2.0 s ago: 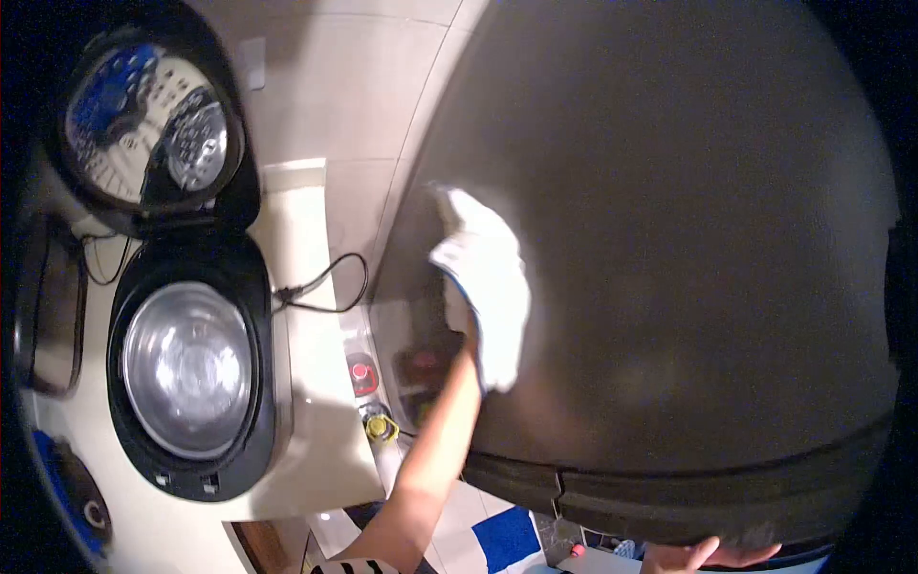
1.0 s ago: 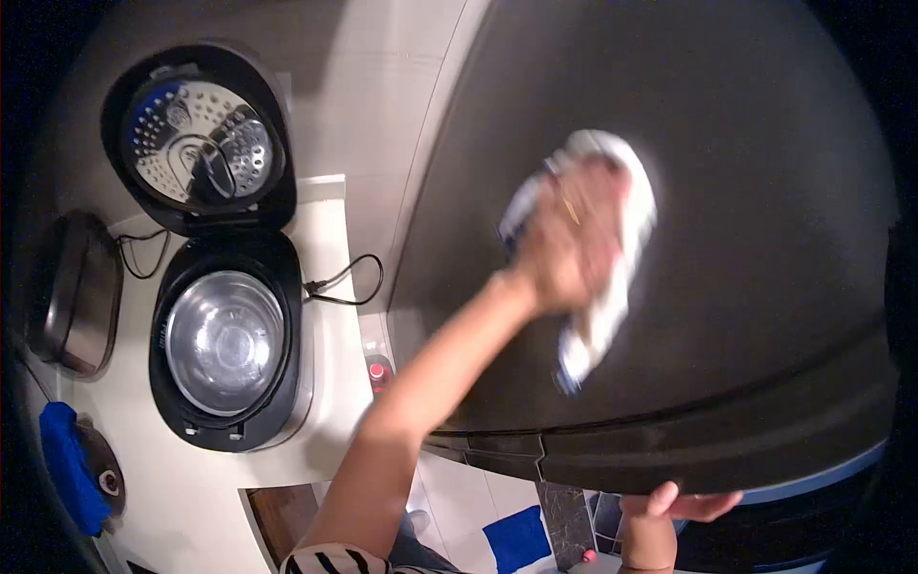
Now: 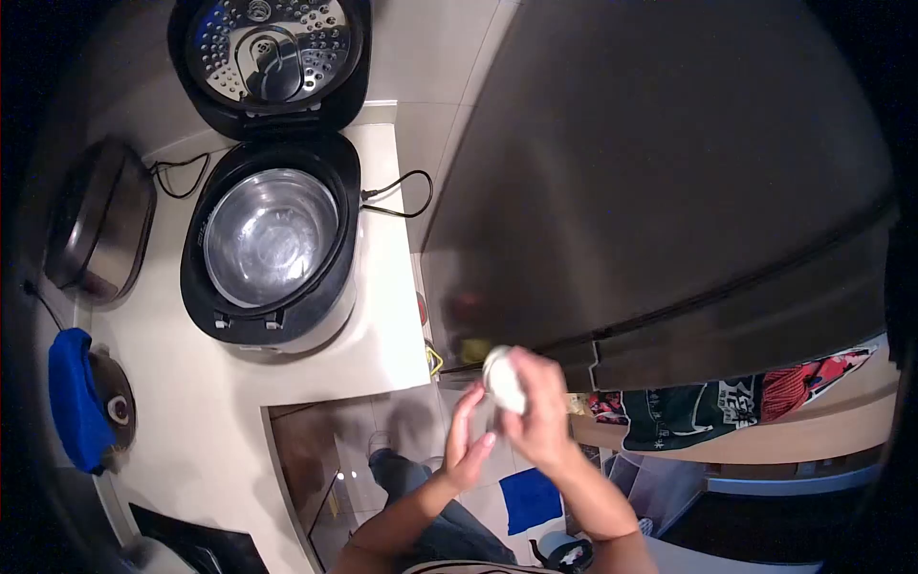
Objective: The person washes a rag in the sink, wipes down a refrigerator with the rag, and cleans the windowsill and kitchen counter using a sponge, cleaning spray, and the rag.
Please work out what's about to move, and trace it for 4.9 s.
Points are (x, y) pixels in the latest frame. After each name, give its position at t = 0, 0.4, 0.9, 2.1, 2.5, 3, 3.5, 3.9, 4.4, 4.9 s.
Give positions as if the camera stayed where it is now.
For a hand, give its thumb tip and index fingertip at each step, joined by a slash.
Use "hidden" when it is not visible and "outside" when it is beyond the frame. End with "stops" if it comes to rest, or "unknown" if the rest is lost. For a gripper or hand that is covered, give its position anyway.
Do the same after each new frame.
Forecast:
white rag with blue trim: (503, 380) (470, 359) (450, 212) (526, 327) (687, 513) outside outside outside outside outside
left hand: (492, 436)/(479, 392) (385, 384)/(387, 376) (390, 381)/(393, 370) (428, 411)/(436, 411) (527, 490)/(535, 485) outside outside outside outside unknown
right hand: (519, 397)/(517, 357) (461, 367)/(462, 355) (442, 230)/(441, 214) (509, 373)/(507, 358) (686, 528)/(687, 504) outside outside outside unknown

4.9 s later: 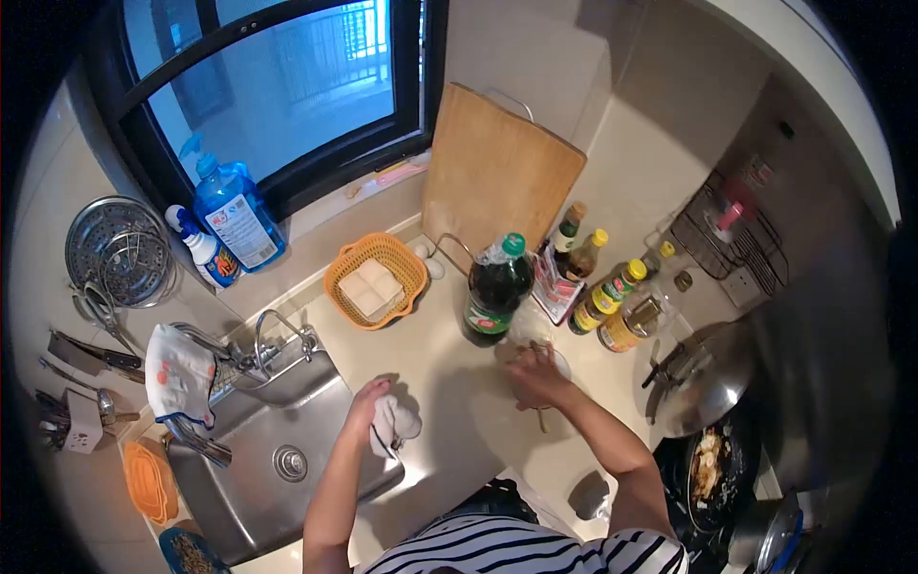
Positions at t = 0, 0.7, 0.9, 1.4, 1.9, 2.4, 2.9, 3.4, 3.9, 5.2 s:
white rag with blue trim: (392, 425) (387, 358) (385, 387) (417, 453) (467, 477) (356, 494) (196, 437) (175, 401) (308, 492) (415, 430)
white bowl with spoon: (546, 373) (569, 345) stops
large green 7up bottle: (496, 291) (492, 288) (498, 297) (546, 283) (553, 277) stops
orange basket of tofu: (374, 281) (375, 287) (378, 311) (434, 374) (501, 410) (479, 412) stops
green and yellow sponge: hidden hidden hidden hidden hidden hidden (165, 391) (167, 365) (286, 459) (199, 179)
left hand: (385, 384)/(391, 381) (368, 329)/(378, 330) (363, 355)/(375, 356) (411, 422)/(417, 408) (472, 449)/(477, 443) (333, 467)/(337, 461) (179, 416)/(175, 405) (156, 375)/(154, 371) (281, 470)/(269, 462) (206, 135)/(209, 137)
right hand: (522, 409)/(506, 365) (504, 259)/(515, 241) (512, 259)/(528, 250) (565, 231)/(581, 233) (539, 251)/(557, 219) (326, 294)/(318, 284) (311, 348)/(306, 344) (332, 407)/(324, 401) (298, 468)/(271, 441) (206, 156)/(204, 160)

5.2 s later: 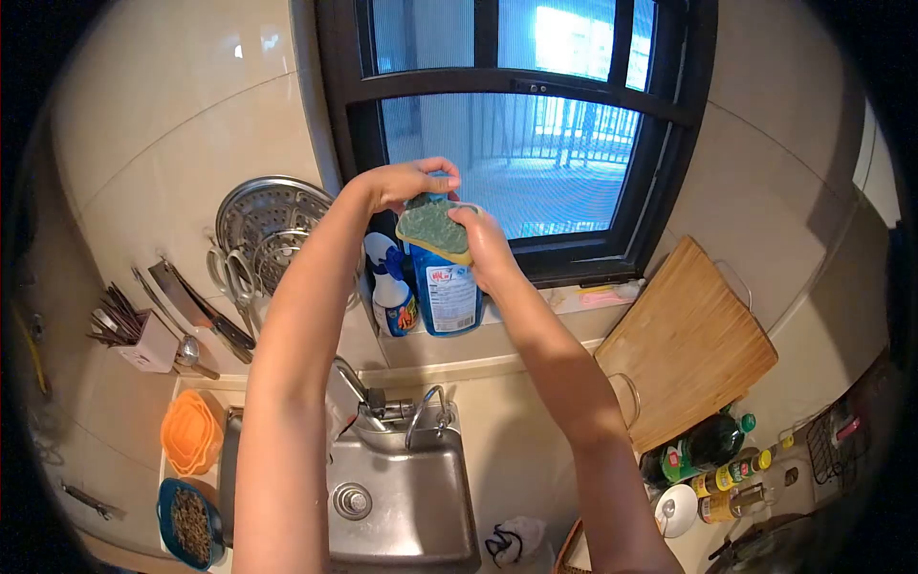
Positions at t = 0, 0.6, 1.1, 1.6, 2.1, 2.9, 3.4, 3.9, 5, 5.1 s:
green and yellow sponge: (435, 230) (436, 232) (433, 231) (509, 315) (579, 340) (587, 371) (596, 382) (613, 350) (636, 285) (633, 286)
blue dish soap pump bottle: (449, 284) (449, 284) (449, 284) (449, 276) (497, 391) (528, 465) stops
black and pink toothbrushes: (602, 294) (602, 294) (602, 294) (602, 294) (602, 294) (602, 294) (617, 290) (615, 294) (531, 416) (531, 412)
left hand: (460, 186)/(456, 187) (458, 187)/(456, 185) (460, 186)/(457, 185) (466, 208)/(460, 187) (529, 336)/(517, 311) (570, 326)/(572, 315) (604, 300)/(599, 287) (595, 310)/(588, 307) (508, 431)/(506, 425) (510, 432)/(510, 424)
right hand: (452, 210)/(444, 210) (454, 214)/(445, 206) (452, 214)/(444, 207) (521, 307)/(514, 293) (581, 333)/(588, 325) (593, 374)/(599, 362) (599, 384)/(604, 374) (615, 357)/(620, 340) (612, 292)/(616, 290) (616, 284)/(621, 281)

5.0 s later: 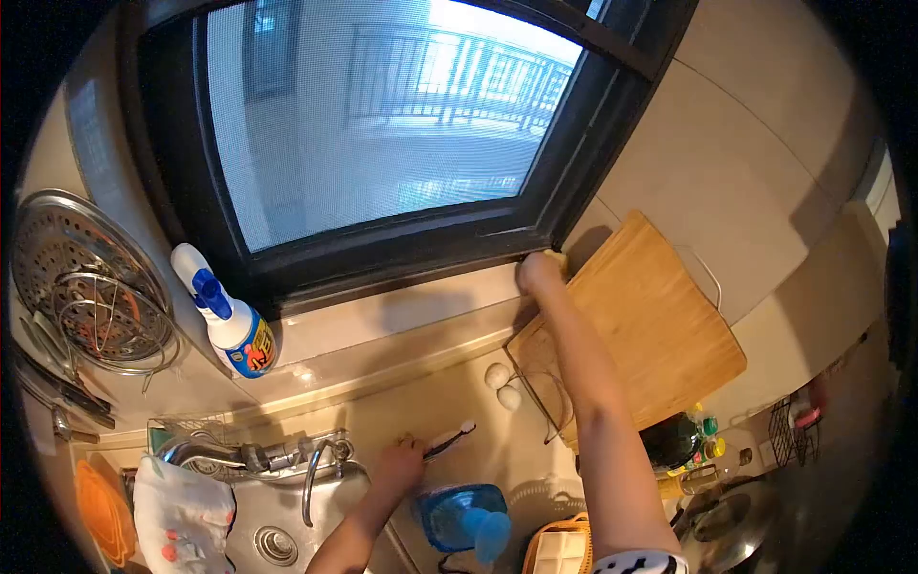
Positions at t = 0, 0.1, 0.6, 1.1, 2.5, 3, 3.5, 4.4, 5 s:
green and yellow sponge: (554, 263) (551, 264) (535, 271) (516, 280) (482, 275) (352, 308) (445, 281) (419, 294) (240, 337)
black and pink toothbrushes: (446, 438) (446, 435) (450, 459) stops
white and blue spray bottle: (237, 330) (237, 330) (237, 330) (237, 330) (237, 330) (237, 330) (225, 301) (274, 351) outside
left hand: (421, 457)/(417, 449) (424, 458)/(421, 447) (437, 466)/(436, 443) (397, 472)/(400, 460) (360, 550)/(366, 545) (396, 539)/(398, 533) (248, 313)/(214, 258) (160, 447)/(160, 477) outside
right hand: (525, 271)/(529, 268) (529, 262)/(535, 258) (483, 298)/(481, 299) (508, 293)/(506, 294) (482, 279)/(476, 276) (365, 324)/(358, 318) (447, 292)/(442, 290) (428, 304)/(425, 297) (258, 355)/(250, 347)

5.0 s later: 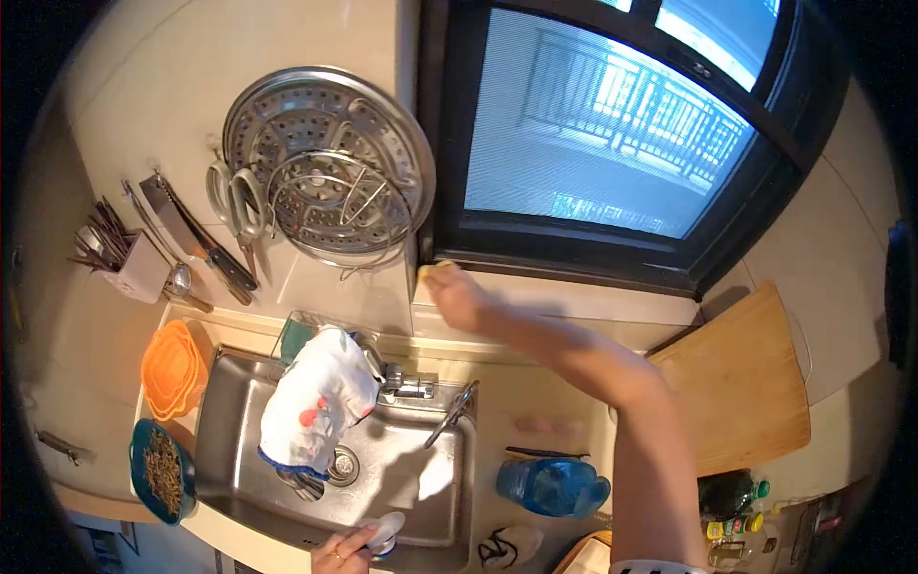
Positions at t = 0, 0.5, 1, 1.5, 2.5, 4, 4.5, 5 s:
white rag with blue trim: (509, 547) (509, 547) (509, 547) (509, 547) (509, 547) (569, 554) (673, 299) (686, 295)
green and yellow sponge: (432, 273) (429, 280) (430, 272) hidden hidden outside (507, 559) (503, 555)
white and blue spray bottle: (382, 535) (422, 506) (430, 501) (418, 483) (412, 488) stops
left hand: (365, 559)/(366, 560) (402, 526)/(399, 528) (419, 517)/(424, 514) (413, 506)/(422, 495) (410, 511)/(410, 491) outside/(424, 572) (492, 555)/(487, 544) (499, 529)/(494, 524)
right hand: (442, 293)/(437, 284) (447, 296)/(430, 290) (439, 291)/(431, 288) (578, 304)/(572, 293) (650, 300)/(653, 304) (600, 563)/(602, 547) (692, 295)/(690, 297) (675, 298)/(692, 299)

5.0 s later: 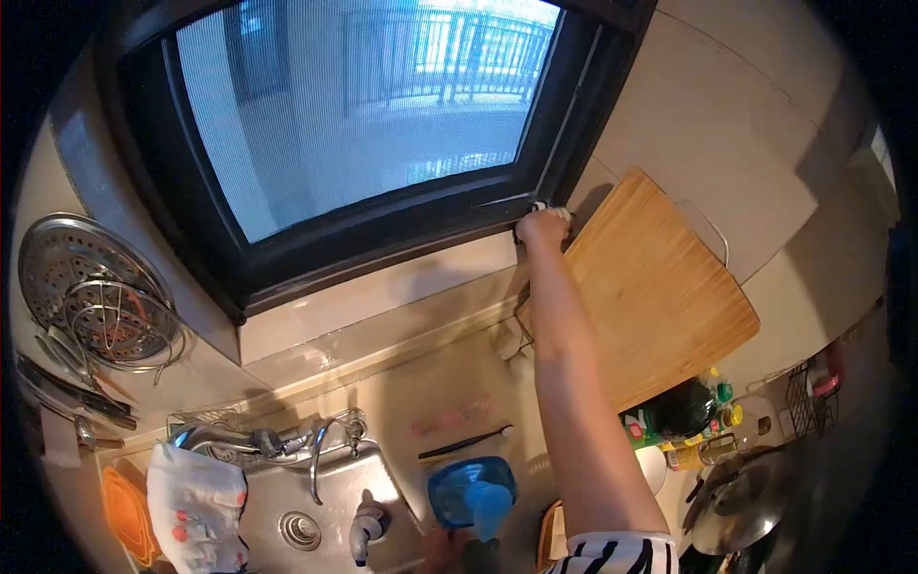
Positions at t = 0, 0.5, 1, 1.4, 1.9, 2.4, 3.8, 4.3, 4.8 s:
white rag with blue trim: (542, 218) (381, 303) (537, 225) (435, 282) (278, 346) (307, 325) (248, 346) (414, 333) (632, 409)
left hand: (460, 534)/(454, 530) (461, 531)/(451, 525) (460, 534)/(451, 532) (464, 535)/(458, 527) (465, 533)/(460, 523) (466, 534)/(459, 523) (466, 532)/(460, 522) (465, 534)/(460, 522) (442, 547)/(440, 537)
right hand: (528, 227)/(550, 220) (352, 326)/(353, 302) (532, 225)/(542, 229) (413, 307)/(421, 295) (266, 375)/(248, 363) (311, 351)/(277, 331) (242, 371)/(208, 368) (394, 354)/(381, 355) (664, 432)/(645, 422)

